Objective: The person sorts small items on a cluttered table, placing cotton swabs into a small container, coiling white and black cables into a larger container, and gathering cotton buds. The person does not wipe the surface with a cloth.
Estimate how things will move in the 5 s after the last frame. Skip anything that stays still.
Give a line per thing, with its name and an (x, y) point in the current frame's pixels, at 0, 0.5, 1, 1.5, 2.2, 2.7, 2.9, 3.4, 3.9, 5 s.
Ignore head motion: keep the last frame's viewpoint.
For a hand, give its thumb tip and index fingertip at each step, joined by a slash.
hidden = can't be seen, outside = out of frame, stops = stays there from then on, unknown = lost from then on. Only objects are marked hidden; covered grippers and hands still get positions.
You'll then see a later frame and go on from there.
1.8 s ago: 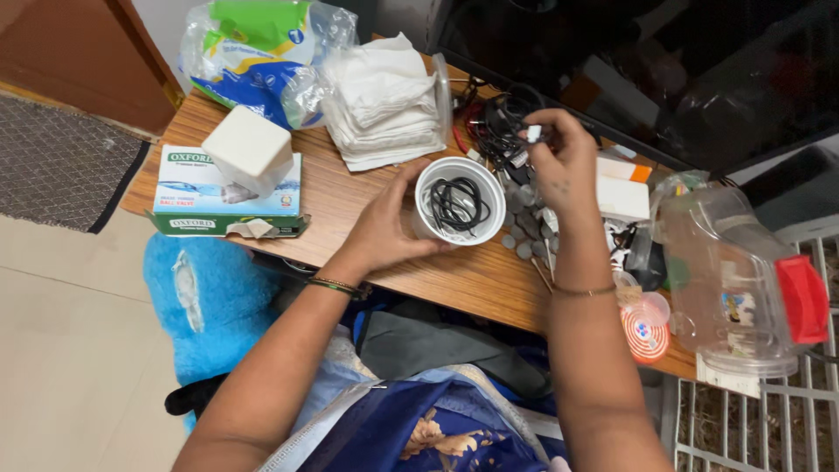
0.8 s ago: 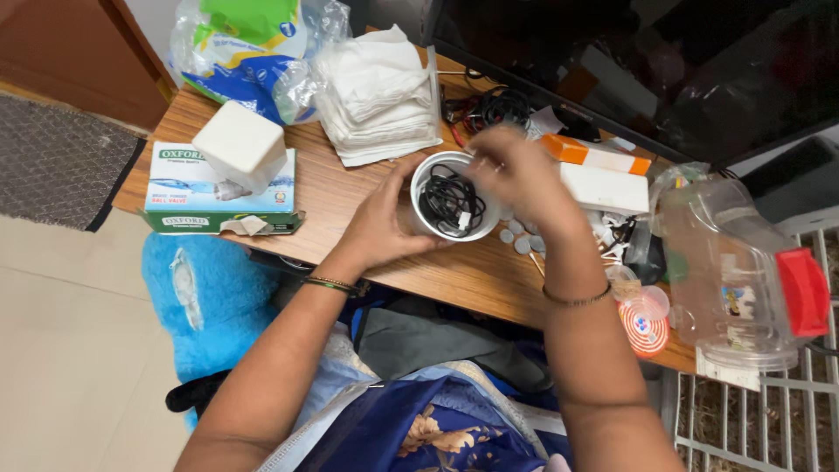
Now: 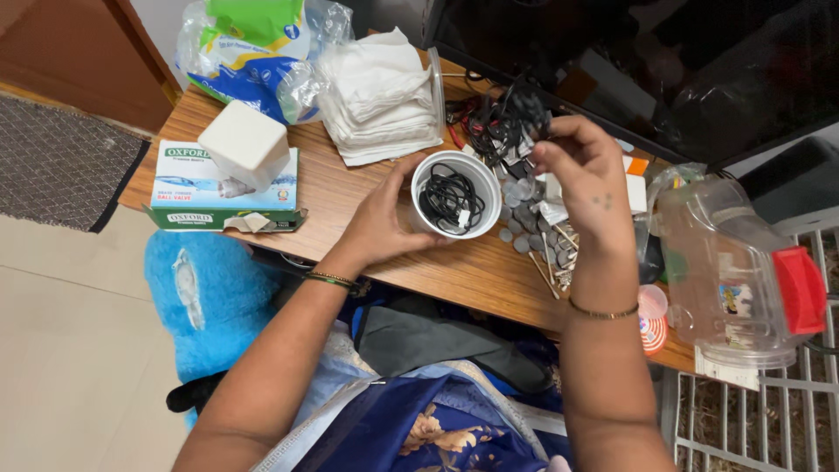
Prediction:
coiled black cable: (522, 115) (448, 198) (448, 200) (448, 200) hidden hidden hidden hidden hidden hidden
coiled black cable: hidden (498, 129) (498, 129) (490, 119) (449, 199) (447, 201) (446, 197) (457, 204) (457, 204) hidden
small dark cable bundle: hidden hidden hidden hidden (473, 114) (473, 114) (473, 114) (468, 113) (497, 117) (458, 213)
left hand: (441, 243)/(421, 155) (438, 244)/(422, 157) (443, 240)/(424, 157) (441, 245)/(423, 159) (438, 248)/(421, 160) (434, 246)/(422, 159) (436, 247)/(421, 161) (445, 249)/(425, 161) (443, 249)/(424, 161) (461, 240)/(455, 210)
right hand: (541, 148)/(544, 136) (435, 247)/(446, 183) (452, 212)/(455, 182) (480, 146)/(493, 137) (465, 222)/(472, 206) (421, 264)/(431, 190) (418, 281)/(432, 195) (483, 123)/(472, 102) (518, 132)/(520, 126) (507, 209)/(500, 189)

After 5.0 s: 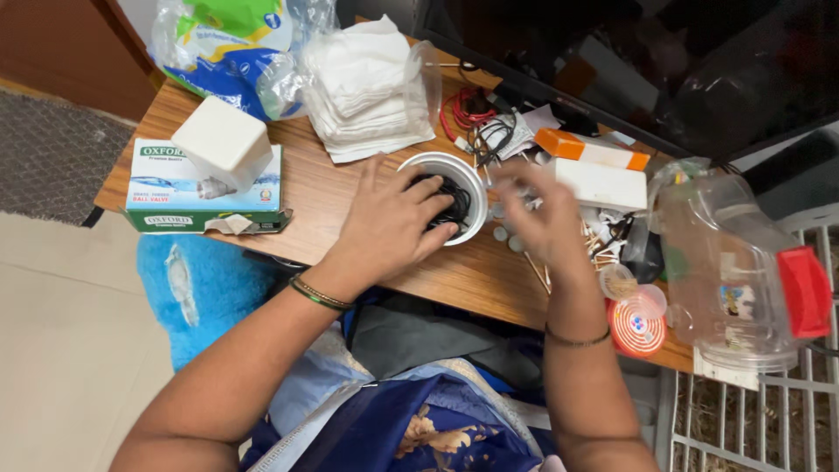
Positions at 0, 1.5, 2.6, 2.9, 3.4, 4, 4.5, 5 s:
white round plastic tub: (447, 198) (445, 198) (451, 193) (450, 193) (445, 206) (439, 220) stops
thin black cable: (493, 139) (446, 181) (450, 191) (454, 197) (443, 201) (440, 207) stops
coiled red USB cable: (465, 111) (465, 111) (453, 116) (452, 126) (539, 102) (618, 139) (714, 164) (780, 182)
white and pink paper receipt: (522, 131) (522, 131) (522, 131) (522, 131) (511, 159) (513, 191) (510, 210) (519, 213)
left hand: (452, 228)/(445, 197) (448, 191)/(439, 143) (488, 250)/(458, 171) (486, 245)/(460, 173) (461, 189)/(437, 134) (501, 189)/(494, 128) (544, 236)/(543, 224) (555, 232)/(562, 205)
right hand: (499, 195)/(492, 175) (459, 215)/(458, 205) (465, 128)/(465, 115) (465, 142)/(462, 129) (562, 119)/(568, 100) (649, 170)/(653, 141) (727, 193)/(733, 177) (775, 215)/(776, 190)

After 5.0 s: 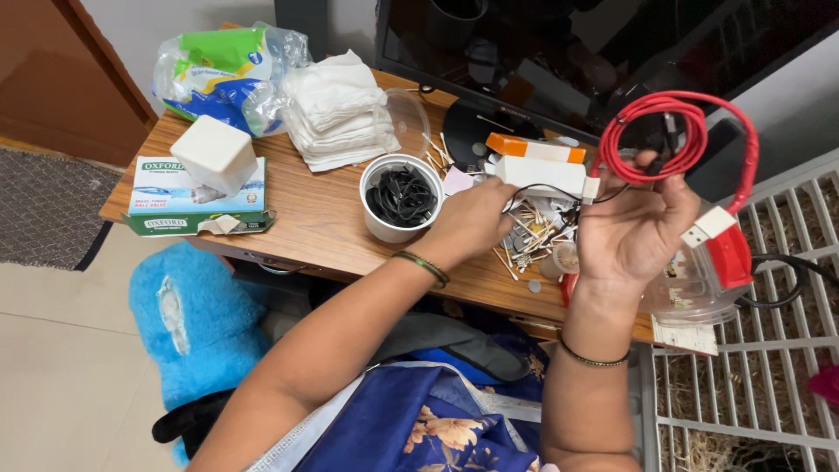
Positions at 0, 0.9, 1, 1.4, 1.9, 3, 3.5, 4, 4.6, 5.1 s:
white round plastic tub: (401, 198) (401, 198) (401, 198) (401, 198) (405, 206) (385, 195) (399, 189) (399, 190) (382, 195) (385, 203)
coiled red USB cable: (659, 138) (539, 116) (519, 110) (461, 62) (426, 166) (402, 197) (407, 191) (400, 189) (380, 181) (338, 171)
clear round plastic lid: (408, 122) (408, 122) (408, 122) (408, 122) (408, 122) (408, 122) (408, 122) (414, 115) (401, 185) (383, 191)
white and pink paper receipt: (460, 181) (455, 237) stops
left hand: (511, 217)/(516, 194) (557, 134)/(548, 95) (524, 110)/(524, 71) (451, 58)/(455, 46) (411, 171)/(407, 142) (435, 207)/(404, 152) (422, 209)/(399, 160) (412, 229)/(392, 148) (399, 231)/(347, 142) (370, 199)/(355, 157)
right hand: (675, 174)/(673, 153) (523, 177)/(543, 153) (535, 179)/(558, 156) (450, 208)/(453, 197) (441, 215)/(440, 197) (394, 221)/(407, 169) (423, 153)/(427, 119) (420, 130)/(420, 107) (408, 178)/(421, 159) (389, 185)/(390, 151)

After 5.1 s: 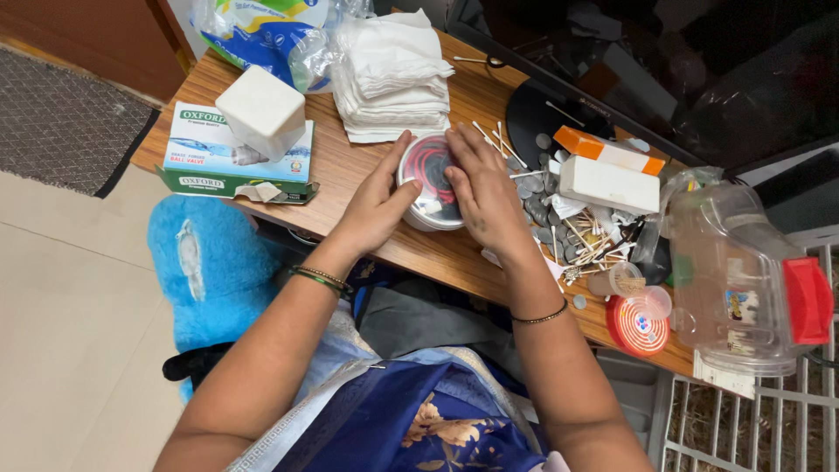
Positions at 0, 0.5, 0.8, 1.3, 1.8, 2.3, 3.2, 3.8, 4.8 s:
white round plastic tub: (437, 190) (435, 185) (423, 173) (394, 161) stops
clear round plastic lid: (438, 178) (436, 174) (424, 164) (395, 153) stops
bunch of cotton swabs: (498, 143) (498, 143) (498, 143) (498, 143) (498, 143) (498, 143) (498, 143) (486, 126) (472, 150)
left hand: (420, 184)/(409, 133) (419, 189)/(413, 139) (426, 177)/(409, 128) (488, 220)/(482, 167) (493, 216)/(480, 160) (491, 218)/(477, 160) (493, 223)/(481, 163) (486, 209)/(471, 157) (475, 202)/(463, 156)
right hand: (445, 171)/(450, 132) (421, 223)/(452, 135) (418, 180)/(446, 128) (481, 93)/(480, 73) (477, 104)/(474, 103) (467, 63)/(465, 41) (537, 102)/(540, 102) (476, 145)/(498, 137) (473, 165)/(482, 156)

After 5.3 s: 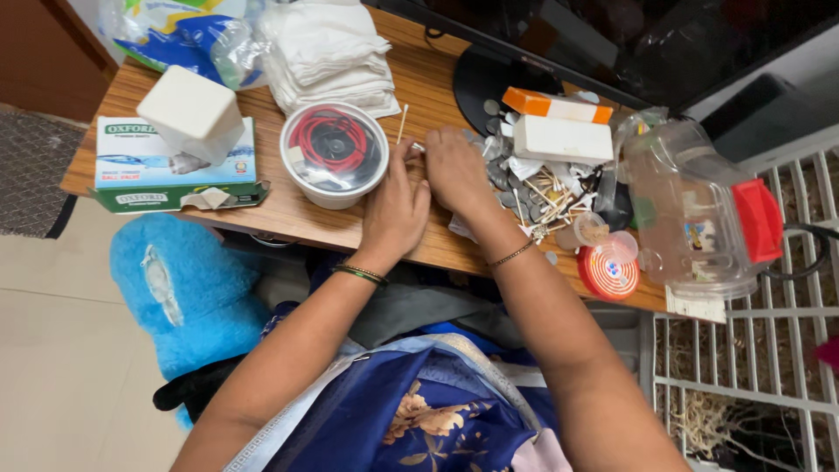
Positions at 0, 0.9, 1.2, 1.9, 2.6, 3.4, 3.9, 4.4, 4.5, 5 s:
white round plastic tub: (334, 159) (334, 159) (334, 159) (334, 159) (334, 159) (292, 116) stops
white and pink paper receipt: (461, 227) (511, 220) (560, 241) (560, 241) (499, 222) (464, 209) (457, 201) (460, 199) (462, 198) (373, 97)
white and orange box: (561, 128) (561, 128) (561, 128) (520, 92) (469, 94) stops
small clear cup of toothpicks: (590, 228) (590, 228) (583, 232) (569, 227) (564, 227) (373, 173) (363, 165) (353, 156) stops
left hand: (424, 183)/(407, 139) (502, 278)/(506, 251) (530, 214)/(538, 167) (474, 136)/(489, 62) (462, 235)/(460, 221) (317, 165)/(315, 124) (372, 182)/(381, 169) (424, 208)/(431, 191) (429, 210)/(436, 188) (436, 215)/(434, 200)
right hand: (429, 161)/(433, 144) (578, 242)/(608, 205) (570, 244)/(589, 210) (555, 239)/(575, 204) (547, 238)/(572, 201) (363, 191)/(375, 143) (448, 228)/(469, 200) (463, 220)/(471, 218) (471, 216)/(478, 216) (419, 106)/(427, 98)

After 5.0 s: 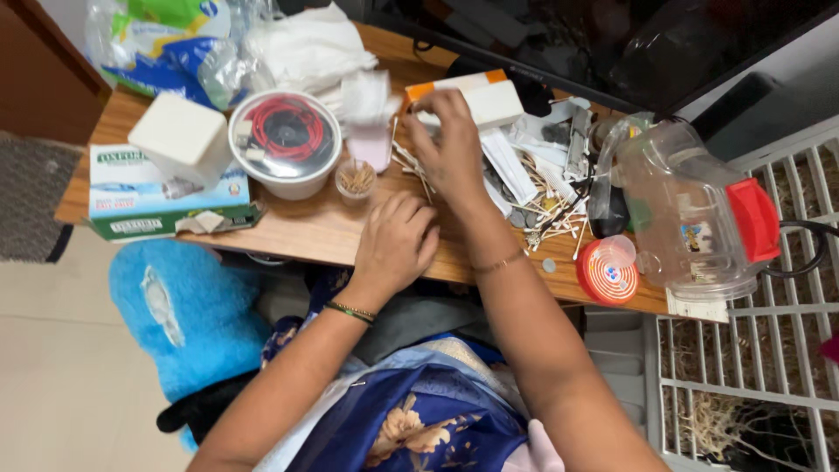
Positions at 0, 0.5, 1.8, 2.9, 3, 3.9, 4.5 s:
bunch of cotton swabs: (551, 207) (551, 207) (551, 207) (551, 207) (551, 207) (557, 211) (591, 172)
long white wrapper: (507, 165) (490, 163) (573, 125) stops
left hand: (435, 229)/(433, 215) (433, 229)/(432, 210) (537, 170)/(535, 150) (539, 207)/(544, 180) (539, 201)/(543, 182) (538, 190)/(537, 187) (556, 179)/(550, 169)
right hand: (414, 123)/(422, 115) (484, 188)/(503, 161) (558, 250)/(574, 243) (556, 253)/(570, 247) (555, 252)/(569, 247) (546, 252)/(560, 244) (553, 242)/(566, 229)

